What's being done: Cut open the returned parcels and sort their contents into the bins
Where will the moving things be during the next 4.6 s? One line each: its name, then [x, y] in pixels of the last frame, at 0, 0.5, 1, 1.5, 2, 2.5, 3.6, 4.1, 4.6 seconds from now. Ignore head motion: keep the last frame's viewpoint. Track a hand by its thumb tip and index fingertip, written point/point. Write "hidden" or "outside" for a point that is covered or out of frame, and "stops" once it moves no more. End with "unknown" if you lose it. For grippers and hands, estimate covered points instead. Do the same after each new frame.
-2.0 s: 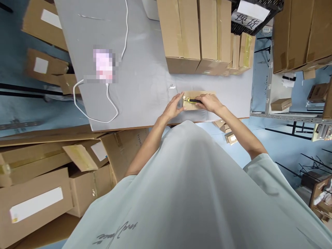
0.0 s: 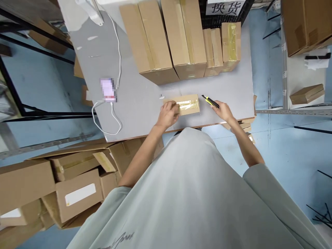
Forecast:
small cardboard parcel box: [183, 105] [182, 105] [182, 107] [181, 107] [182, 105] [183, 107] [171, 109] [172, 111] [171, 111]
yellow and black utility knife: [211, 102] [206, 104] [208, 109] [207, 106] [208, 109] [209, 121] [191, 102] [196, 117] [195, 115]
left hand: [178, 116]/[179, 105] [180, 116]/[181, 108] [180, 117]/[180, 109] [179, 117]/[180, 108] [179, 116]/[180, 107] [180, 117]/[181, 108] [173, 125]/[175, 102] [180, 123]/[175, 102] [182, 123]/[175, 102]
right hand: [212, 106]/[211, 105] [204, 107]/[204, 109] [205, 110]/[203, 108] [203, 107]/[201, 105] [203, 111]/[201, 108] [207, 122]/[204, 120] [188, 98]/[190, 101] [193, 117]/[193, 118] [191, 114]/[190, 114]

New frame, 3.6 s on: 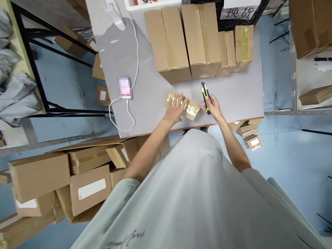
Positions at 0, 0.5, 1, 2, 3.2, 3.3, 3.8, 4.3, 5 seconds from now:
yellow and black utility knife: [206, 98] [209, 113] [207, 111] [215, 112] [198, 91] [201, 90] [202, 102] [221, 103] [221, 104]
left hand: [186, 121]/[188, 100] [192, 120]/[188, 100] [193, 120]/[188, 100] [192, 121]/[188, 104] [180, 116]/[184, 115] [179, 117]/[183, 118] [183, 113]/[181, 117] [178, 103]/[172, 94] [162, 103]/[163, 106]
right hand: [203, 95]/[203, 99] [206, 113]/[204, 116] [204, 110]/[201, 112] [211, 114]/[212, 117] [197, 93]/[200, 94] [200, 93]/[202, 95] [197, 105]/[200, 107] [219, 105]/[217, 103] [192, 112]/[191, 113]

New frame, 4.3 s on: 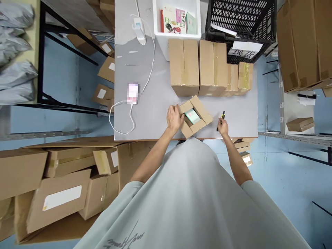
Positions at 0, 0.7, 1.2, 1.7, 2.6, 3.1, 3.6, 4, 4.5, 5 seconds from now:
green and pink product box: [192, 116] [192, 116] [192, 116] [192, 116] [195, 118] [191, 113] [188, 122] [182, 122] [150, 116] [162, 118]
left hand: [183, 115]/[179, 106] [169, 113]/[169, 117] [175, 122]/[174, 115] [184, 123]/[185, 116] [185, 120]/[189, 114] [181, 118]/[180, 101] [188, 133]/[185, 116] [183, 134]/[181, 117] [154, 123]/[150, 114] [166, 116]/[167, 115]
right hand: [219, 121]/[218, 119] [196, 125]/[194, 126] [200, 123]/[198, 119] [208, 119]/[208, 116] [207, 121]/[205, 113] [199, 122]/[203, 111] [188, 137]/[191, 127] [182, 138]/[185, 128] [204, 119]/[208, 117] [208, 118]/[209, 120]

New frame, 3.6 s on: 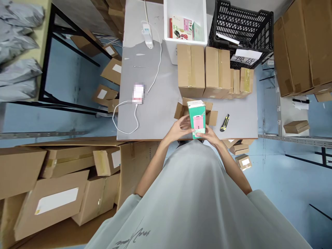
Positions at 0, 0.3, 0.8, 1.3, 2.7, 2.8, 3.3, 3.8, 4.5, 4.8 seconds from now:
small cardboard parcel box: [197, 114] [197, 114] [194, 115] [195, 116] [254, 117] [252, 117] stops
green and pink product box: [197, 120] [191, 120] [158, 115] [167, 117] [179, 110] [175, 112] [179, 118] [187, 124] [198, 124] [200, 125]
left hand: [195, 131]/[192, 115] [191, 132]/[187, 116] [161, 122]/[156, 113] [171, 116]/[171, 115] [180, 114]/[173, 109] [178, 120]/[166, 115] [176, 131]/[172, 124] [181, 137]/[178, 126] [190, 135]/[193, 131] [187, 135]/[192, 134]
right hand: [195, 134]/[197, 126] [189, 135]/[191, 127] [209, 118]/[211, 117] [211, 118]/[212, 121] [244, 122]/[244, 118] [225, 119]/[223, 116] [190, 116]/[193, 113] [209, 114]/[207, 110] [205, 120]/[204, 116] [206, 121]/[206, 106]

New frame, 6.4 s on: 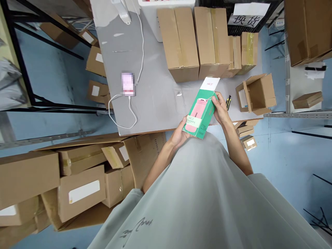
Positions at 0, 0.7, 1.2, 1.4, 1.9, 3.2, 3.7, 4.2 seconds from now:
green and pink product box: [200, 113] [199, 112] [198, 112] [198, 110] [191, 113] [189, 119] [176, 107] [176, 108]
light green bottle: hidden hidden hidden hidden hidden hidden [210, 98] [199, 105]
left hand: [187, 115]/[197, 114] [191, 115]/[193, 112] [188, 114]/[192, 111] [199, 127]/[192, 109] [190, 127]/[185, 113] [178, 128]/[183, 115] [172, 120]/[168, 109] [196, 117]/[193, 102]
right hand: [212, 96]/[206, 95] [210, 97]/[206, 94] [207, 100]/[205, 95] [204, 101]/[205, 96] [200, 104]/[201, 102] [201, 119]/[203, 111] [223, 96]/[226, 95] [211, 92]/[213, 95]

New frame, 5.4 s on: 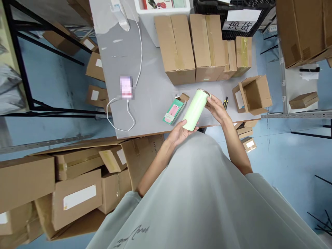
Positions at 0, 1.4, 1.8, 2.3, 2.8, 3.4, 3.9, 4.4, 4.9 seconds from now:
green and pink product box: [174, 111] [174, 111] [174, 111] [174, 111] [172, 111] [184, 107] [194, 108] [193, 108] [191, 110]
light green bottle: [196, 110] [197, 110] [196, 110] [197, 105] [208, 99] [217, 100] [214, 97] [203, 104] [200, 110]
left hand: [187, 118]/[195, 118] [194, 121]/[190, 113] [189, 120]/[192, 117] [192, 111]/[191, 109] [185, 108]/[186, 102] [192, 109]/[195, 110] [200, 115]/[199, 115] [199, 114]/[199, 116] [195, 117]/[197, 119]
right hand: [206, 96]/[199, 93] [201, 98]/[202, 95] [203, 100]/[203, 93] [198, 97]/[201, 91] [222, 85]/[217, 87] [231, 92]/[225, 95] [225, 88]/[224, 81] [197, 107]/[202, 97] [197, 113]/[199, 105]

